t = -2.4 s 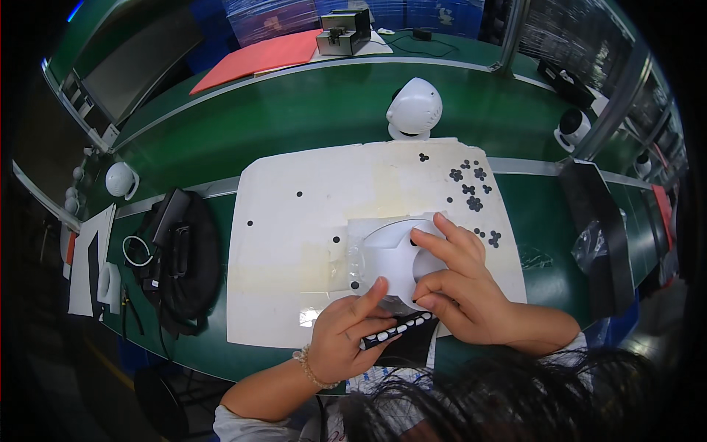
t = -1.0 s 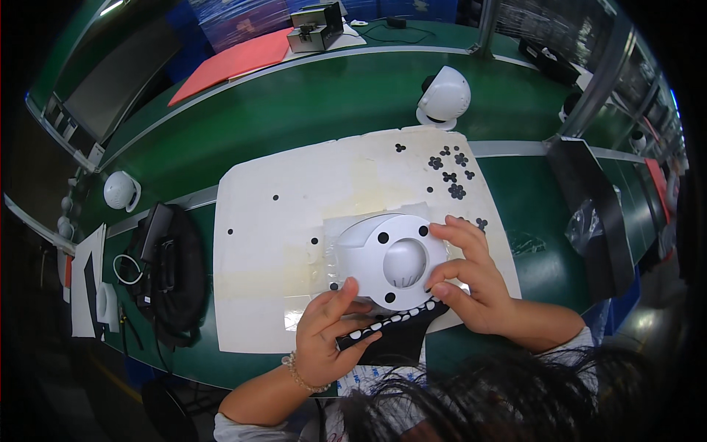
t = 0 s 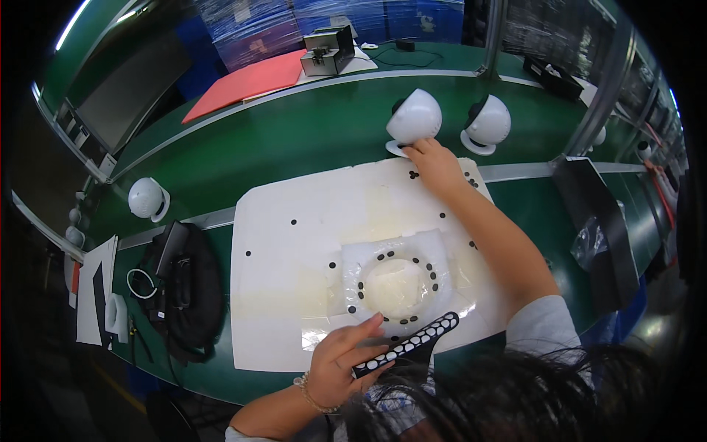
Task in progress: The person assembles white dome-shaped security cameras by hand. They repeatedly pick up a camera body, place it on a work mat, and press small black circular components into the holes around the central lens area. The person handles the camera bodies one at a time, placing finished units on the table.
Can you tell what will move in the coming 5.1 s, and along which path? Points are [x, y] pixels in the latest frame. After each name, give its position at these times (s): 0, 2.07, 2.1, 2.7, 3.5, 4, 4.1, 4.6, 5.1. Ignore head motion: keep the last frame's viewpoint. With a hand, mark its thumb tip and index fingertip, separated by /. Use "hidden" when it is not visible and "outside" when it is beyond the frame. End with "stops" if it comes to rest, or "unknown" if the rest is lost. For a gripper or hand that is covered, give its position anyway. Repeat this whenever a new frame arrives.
white dome camera: [414, 120] [522, 128] stops
white dome camera: [486, 123] [486, 123] [486, 123] [486, 123] [402, 289] stops
black adhesive dot sheet: [409, 347] [391, 352] [389, 352] [395, 348] [403, 349] [399, 354] stops
left hand: [388, 364]/[385, 348] [372, 352]/[361, 343] [372, 352]/[362, 343] [375, 358]/[372, 345] [381, 363]/[380, 348] [374, 368]/[381, 347] [374, 368]/[382, 348] [379, 360]/[381, 346] [383, 359]/[381, 346]
right hand: [410, 162]/[408, 150] [440, 340]/[429, 338] [437, 341]/[424, 342] [422, 379]/[396, 387] [445, 267]/[438, 247] [406, 275]/[396, 234] [410, 279]/[399, 244] [420, 324]/[422, 320] [425, 333]/[420, 320]

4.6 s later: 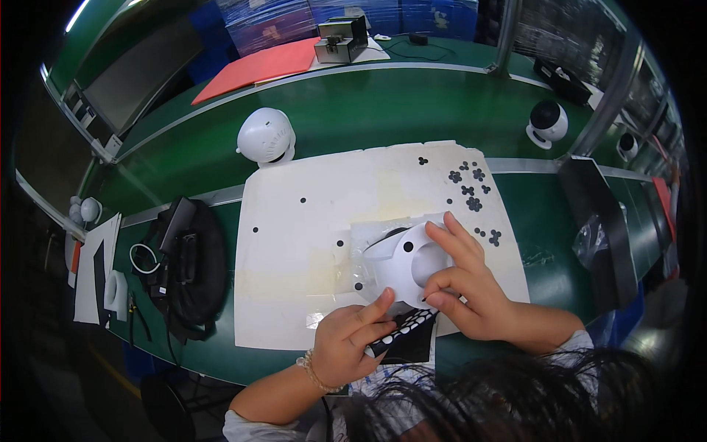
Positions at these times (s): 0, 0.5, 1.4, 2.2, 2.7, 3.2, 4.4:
white dome camera: [409, 265] [409, 265] [422, 263] [425, 259] [504, 115] [582, 124] [582, 124]
white dome camera: [266, 137] [266, 137] [266, 137] [266, 137] [266, 137] [386, 99] [423, 256]
black adhesive dot sheet: [407, 334] [405, 334] [412, 330] [411, 328] [418, 323] hidden [402, 328]
left hand: [385, 340]/[388, 324] [389, 338]/[389, 324] [386, 334]/[388, 322] [386, 336]/[387, 323] [389, 344]/[397, 318] [389, 343]/[419, 318] [377, 334]/[363, 323]
right hand: [430, 301]/[431, 297] [433, 312]/[429, 298] [457, 286]/[456, 279] [452, 271]/[441, 265] [490, 146]/[492, 144] [394, 129]/[396, 113] [448, 316]/[449, 294]

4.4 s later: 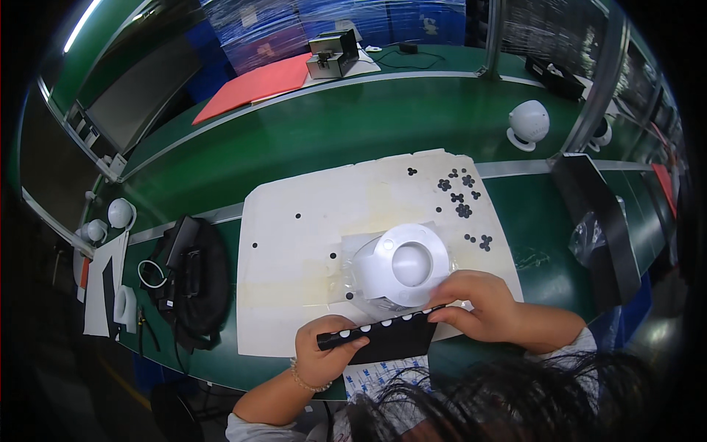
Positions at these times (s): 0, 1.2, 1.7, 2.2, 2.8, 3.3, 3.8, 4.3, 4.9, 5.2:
black adhesive dot sheet: [389, 334] [387, 335] [390, 333] [408, 330] [407, 331] [406, 332] [405, 334] [402, 338] [402, 329] [403, 335]
left hand: [366, 340]/[353, 330] [370, 343]/[355, 335] [373, 340]/[364, 331] [374, 345]/[383, 332] [367, 346]/[385, 330] unknown
right hand: [433, 322]/[431, 300] [432, 332]/[442, 316] [438, 325]/[423, 325] [437, 246]/[433, 180] [439, 245]/[441, 201] [404, 264]/[397, 217] [428, 304]/[424, 290] [422, 310]/[418, 304] [392, 355]/[390, 343] [426, 331]/[425, 328]

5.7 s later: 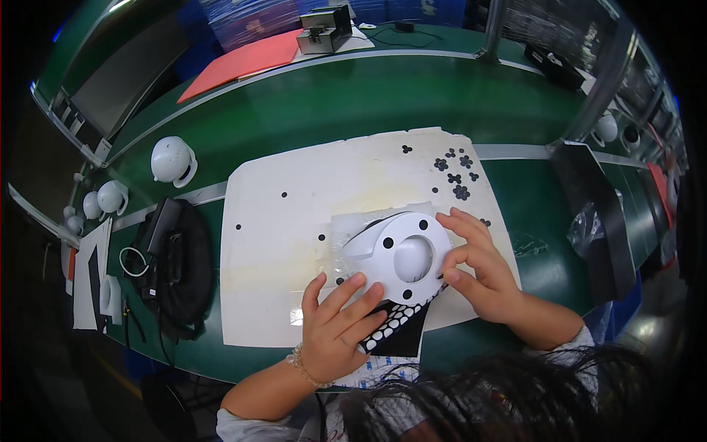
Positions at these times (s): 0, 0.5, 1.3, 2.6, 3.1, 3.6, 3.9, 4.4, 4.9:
white dome camera: [400, 257] [401, 256] [482, 100] [539, 115] stops
white dome camera: [172, 161] [172, 161] [172, 161] [172, 161] [260, 110] [350, 271] [369, 278] [379, 266] [379, 266]
black adhesive dot sheet: [398, 326] [400, 324] hidden [354, 325] [343, 322] [367, 349] [375, 348] [357, 354] [361, 340]
left hand: [360, 329]/[378, 317] [364, 328]/[380, 315] [369, 324]/[372, 315] [330, 323]/[334, 299] [327, 334]/[331, 313] [345, 362]/[348, 346] [348, 354]/[347, 344] [353, 351]/[349, 343] [355, 347]/[348, 337]

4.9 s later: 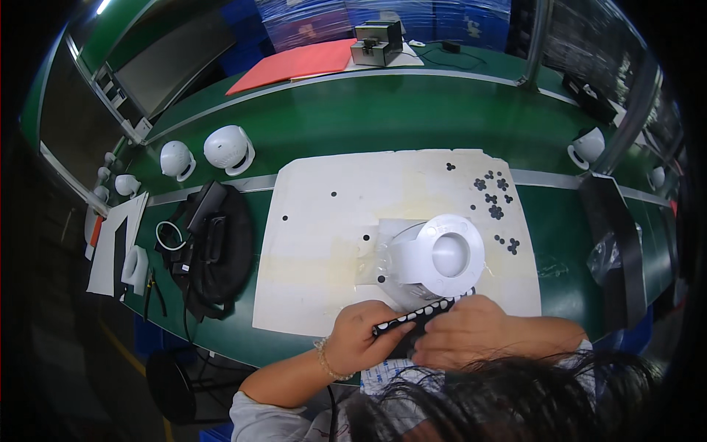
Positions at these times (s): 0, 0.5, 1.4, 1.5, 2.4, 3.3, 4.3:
black adhesive dot sheet: [418, 320] [399, 341] [427, 326] stops
right hand: [433, 352]/[412, 350] [411, 360]/[384, 357] [475, 243]/[482, 183] [474, 244]/[483, 188] [447, 257]/[438, 222] [453, 306]/[454, 295] [452, 315]/[455, 310]

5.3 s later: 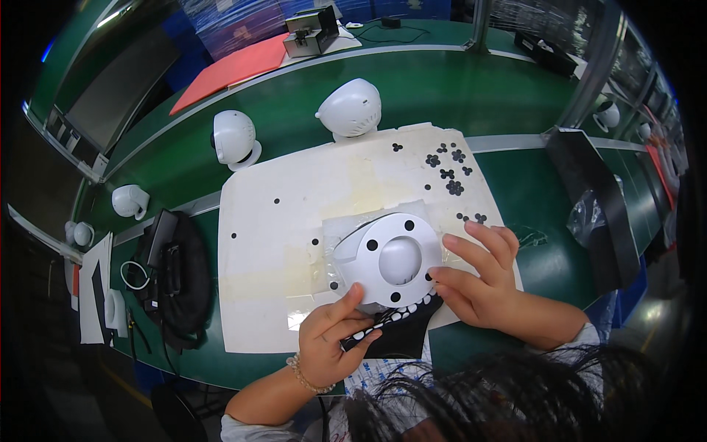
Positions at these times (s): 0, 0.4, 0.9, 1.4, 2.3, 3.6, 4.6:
white dome camera: [389, 259] [396, 252] [490, 99] [515, 95] stops
white dome camera: [350, 109] [350, 109] [350, 109] [392, 89] [387, 251] [381, 251] [382, 260]
black adhesive dot sheet: [398, 327] [398, 325] [396, 331] [410, 327] [383, 326] [391, 321] [391, 326]
left hand: [373, 333]/[367, 325] [374, 337]/[367, 327] [374, 359]/[374, 331] [376, 377]/[396, 324] [363, 334]/[364, 318] [367, 340]/[370, 314] [364, 349]/[376, 319]
right hand: [443, 287]/[443, 271] [439, 254]/[427, 244] [474, 132]/[476, 129] [399, 95]/[407, 85] [428, 318]/[422, 294] [421, 245]/[411, 201] [397, 246]/[386, 188]

